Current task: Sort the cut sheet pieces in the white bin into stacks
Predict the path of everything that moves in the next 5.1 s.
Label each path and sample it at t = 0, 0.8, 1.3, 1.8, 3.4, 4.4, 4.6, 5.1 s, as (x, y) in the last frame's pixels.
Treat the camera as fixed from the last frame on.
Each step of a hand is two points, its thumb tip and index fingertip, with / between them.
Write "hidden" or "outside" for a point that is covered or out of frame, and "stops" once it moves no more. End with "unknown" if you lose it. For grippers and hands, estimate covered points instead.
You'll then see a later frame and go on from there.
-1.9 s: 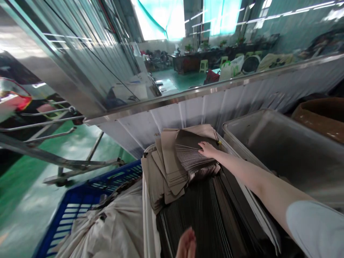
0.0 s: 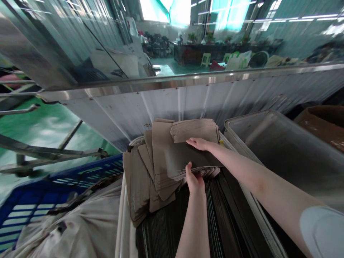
stack of dark brown cut sheets: (192, 158) outside outside outside (211, 252) (201, 254) (207, 247) (209, 243)
left hand: (190, 163)/(190, 161) outside/(175, 246) outside unknown
right hand: (188, 141)/(187, 144) outside/(214, 233) outside outside/(204, 252) (228, 197)/(223, 204) (217, 224)/(210, 220) (218, 213)/(212, 211) (221, 190)/(210, 189)

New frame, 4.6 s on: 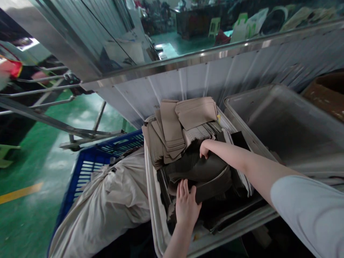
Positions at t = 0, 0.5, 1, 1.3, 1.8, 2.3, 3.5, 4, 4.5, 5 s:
stack of dark brown cut sheets: (198, 176) (199, 174) (205, 182) (202, 181) (207, 180) (207, 179) (201, 180) (201, 173) (202, 171) (197, 174)
left hand: (199, 202)/(195, 189) (200, 205)/(198, 190) (200, 202)/(197, 188) (199, 200)/(196, 185) (198, 198)/(196, 186) (198, 200)/(195, 187) (198, 190)/(195, 176) (195, 171)/(201, 162) (200, 178)/(191, 170) (195, 185)/(190, 176)
right hand: (207, 161)/(203, 161) (209, 146)/(202, 147) (189, 163)/(186, 161) (193, 177)/(188, 172) (212, 176)/(206, 172) (205, 168)/(201, 166) (210, 187)/(202, 173) (199, 181)/(204, 165) (200, 169)/(198, 167) (194, 178)/(196, 169)

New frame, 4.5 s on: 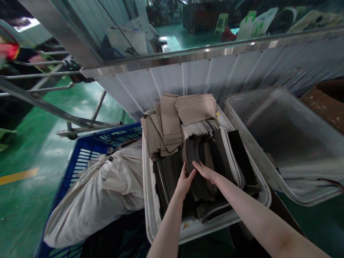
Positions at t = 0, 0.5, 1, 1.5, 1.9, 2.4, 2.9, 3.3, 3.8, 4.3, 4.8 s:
left hand: (194, 171)/(187, 163) (188, 178)/(184, 169) (186, 176)/(187, 171) (186, 177)/(188, 172) (184, 177)/(183, 166) (196, 176)/(191, 173) (197, 175)/(192, 173) (196, 175)/(192, 173) stops
right hand: (195, 163)/(193, 161) (188, 171)/(190, 163) (193, 168)/(193, 164) stops

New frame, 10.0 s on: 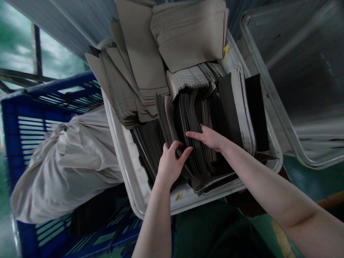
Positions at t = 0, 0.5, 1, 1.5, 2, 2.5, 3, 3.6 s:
left hand: (190, 149)/(185, 148) (190, 149)/(185, 148) (183, 150)/(182, 152) (182, 151)/(179, 145) (196, 150)/(188, 149) (193, 149)/(187, 150) (190, 149)/(186, 151) (189, 149)/(184, 141)

